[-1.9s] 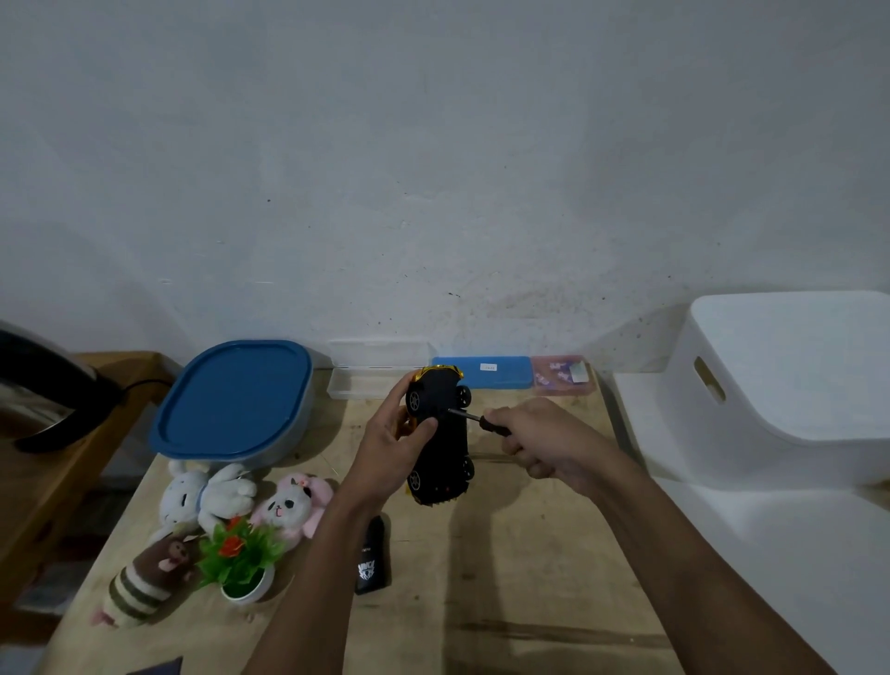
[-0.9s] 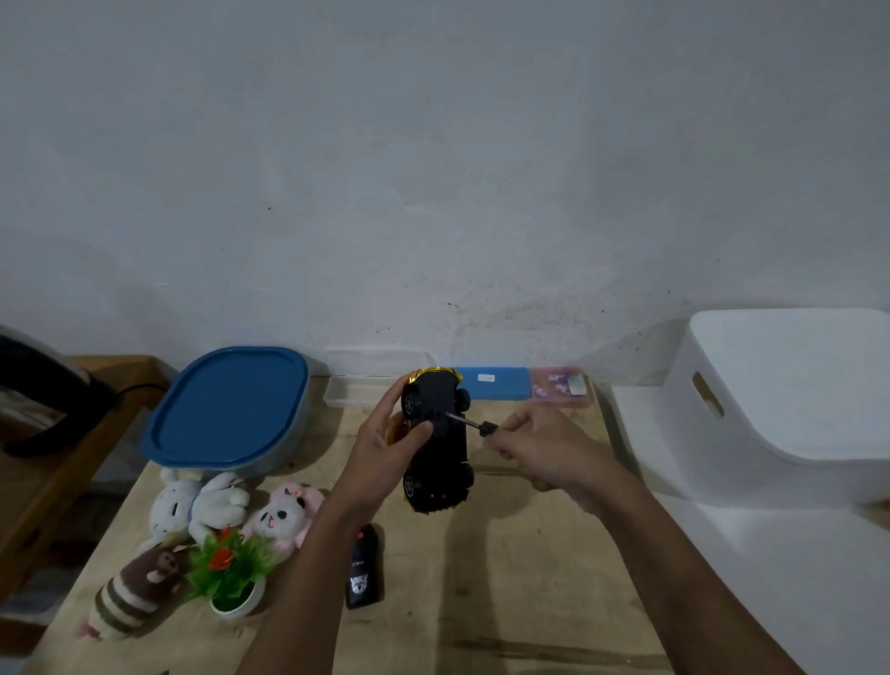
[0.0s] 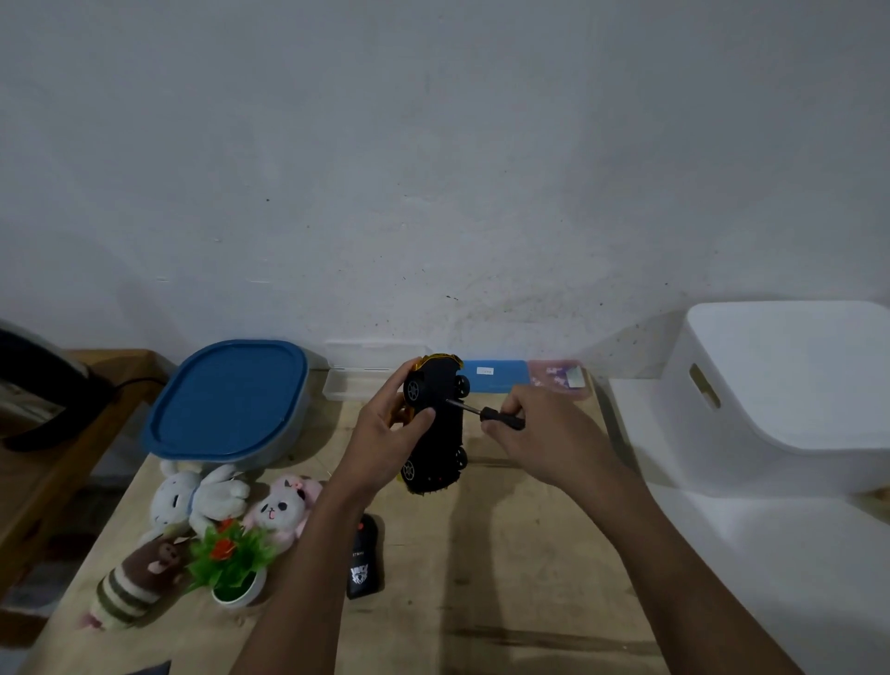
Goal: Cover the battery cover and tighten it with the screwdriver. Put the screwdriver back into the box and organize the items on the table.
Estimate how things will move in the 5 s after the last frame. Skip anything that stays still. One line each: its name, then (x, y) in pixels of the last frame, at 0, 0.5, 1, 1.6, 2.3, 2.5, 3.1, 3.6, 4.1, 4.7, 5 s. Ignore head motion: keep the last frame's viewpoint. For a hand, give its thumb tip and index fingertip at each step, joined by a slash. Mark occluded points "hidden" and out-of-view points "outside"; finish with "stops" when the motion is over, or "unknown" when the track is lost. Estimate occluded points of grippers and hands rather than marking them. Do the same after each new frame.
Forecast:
yellow toy car: (434, 423) (433, 427) (436, 432) (440, 421) (454, 494) (462, 505) (465, 500) (439, 493) stops
black-handled screwdriver: (487, 413) (480, 421) (485, 421) (471, 416) (540, 434) (543, 427) (526, 422) (408, 389) (371, 389) hidden hidden
left hand: (433, 411)/(429, 358) (433, 414)/(431, 361) (435, 422)/(432, 365) (428, 405)/(412, 365) (467, 475)/(446, 451) (483, 486)/(448, 461) (483, 475)/(442, 448) (350, 376)/(329, 392) (330, 392)/(333, 395) (328, 376)/(348, 392) (337, 381)/(335, 389)
right hand: (481, 417)/(504, 422) (472, 432)/(485, 439) (475, 418)/(490, 428) (419, 471)/(453, 433) (510, 435)/(511, 446) (513, 430)/(516, 440) (502, 430)/(510, 441) (408, 391)/(405, 395) (381, 382)/(380, 373) (375, 391)/(377, 382) (383, 403)/(380, 383)

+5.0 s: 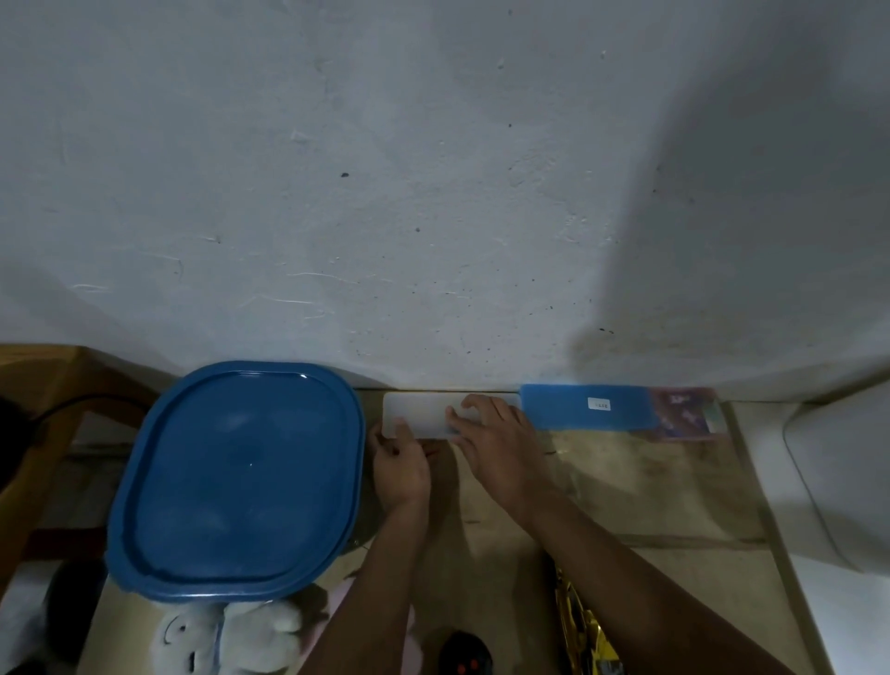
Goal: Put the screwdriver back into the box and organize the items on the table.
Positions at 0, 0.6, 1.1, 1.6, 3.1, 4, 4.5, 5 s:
blue container lid: (239, 479) (239, 479) (239, 479) (271, 471) (488, 465) (471, 477) stops
white plush toy: (224, 637) (224, 637) (224, 637) (224, 637) (224, 637) (224, 637) (233, 636) (244, 612)
pink plush toy: (341, 612) (341, 612) (341, 612) (341, 612) (341, 612) (341, 612) (363, 626) (350, 637)
left hand: (397, 418)/(384, 418) (425, 415)/(404, 416) (83, 571)/(84, 543) (139, 505)/(158, 504) (127, 503)/(154, 497) outside/(175, 672) outside/(212, 646) outside/(241, 587)
right hand: (462, 447)/(455, 417) (480, 435)/(472, 413) (387, 552)/(373, 528) (150, 592)/(200, 503) (441, 566)/(429, 527) outside/(302, 665) outside/(299, 646) outside/(283, 670)

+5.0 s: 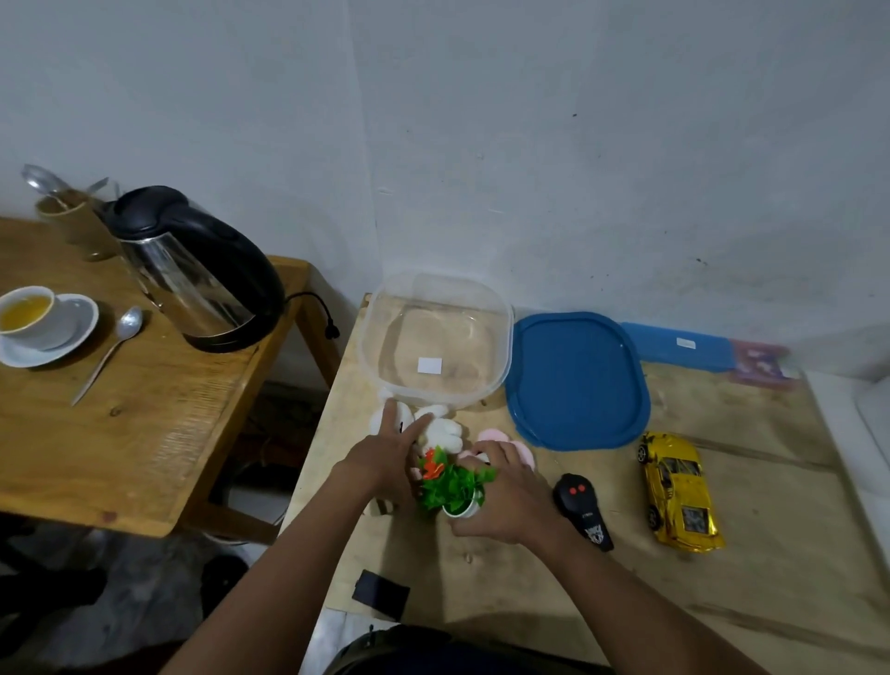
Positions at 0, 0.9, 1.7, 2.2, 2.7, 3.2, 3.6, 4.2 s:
white plush toy: (424, 427) (395, 419) (415, 289) (400, 327) stops
brown striped plush toy: (394, 490) (389, 492) (415, 348) (437, 375) stops
pink plush toy: (501, 450) (503, 389) (478, 328) (480, 304) (471, 297) (464, 312) stops
small potted artificial plant: (453, 486) (476, 427) (489, 282) (455, 319) (449, 325) (446, 334) (442, 339) (440, 340)
left hand: (406, 500)/(428, 406) (423, 471)/(408, 397) (445, 322)/(407, 291) (390, 295)/(382, 284) (369, 318)/(372, 310) (369, 319)/(369, 311) stops
right hand: (452, 520)/(454, 460) (447, 468)/(463, 409) (457, 304)/(478, 293) (434, 346)/(463, 306) (430, 340)/(454, 311) (439, 353)/(460, 307) (441, 341)/(458, 309) (548, 502)/(586, 471)

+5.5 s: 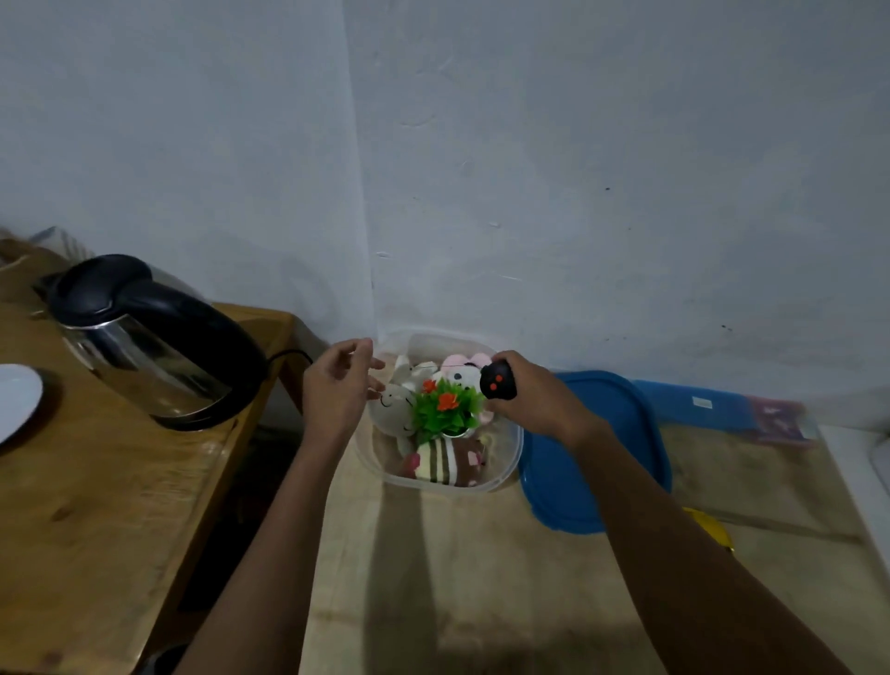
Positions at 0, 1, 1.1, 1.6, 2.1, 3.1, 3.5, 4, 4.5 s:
blue container lid: (595, 451) (595, 451) (595, 451) (595, 451) (586, 452) (542, 387) (442, 405) (440, 410) (438, 411)
white plush toy: (398, 401) (402, 377) (401, 376) (406, 391) (406, 391) (406, 391) hidden hidden hidden
black remote control: (498, 380) (430, 353) (429, 354) (444, 356) (444, 356) (444, 356) hidden hidden hidden
left hand: (362, 345)/(370, 347) (413, 421)/(390, 383) (413, 421)/(393, 382) (398, 379)/(397, 358) (371, 383)/(374, 384) (365, 364)/(373, 376) (384, 360)/(384, 371) (380, 372)/(372, 355) (380, 379)/(375, 340)
right hand: (484, 405)/(492, 361) (436, 360)/(437, 341) (437, 355)/(439, 338) (477, 340)/(471, 328) (585, 418)/(652, 399) (634, 342)/(618, 344) (516, 371)/(511, 371) (513, 381)/(523, 368) (509, 393)/(518, 355)

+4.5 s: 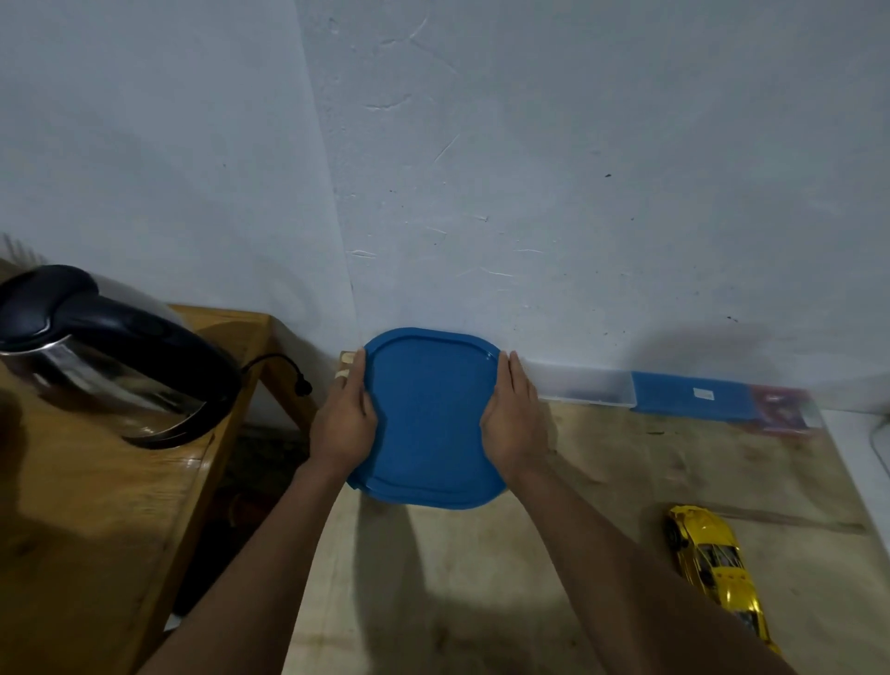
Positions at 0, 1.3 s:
right hand: (504, 393)/(511, 352) (480, 382)/(507, 349)

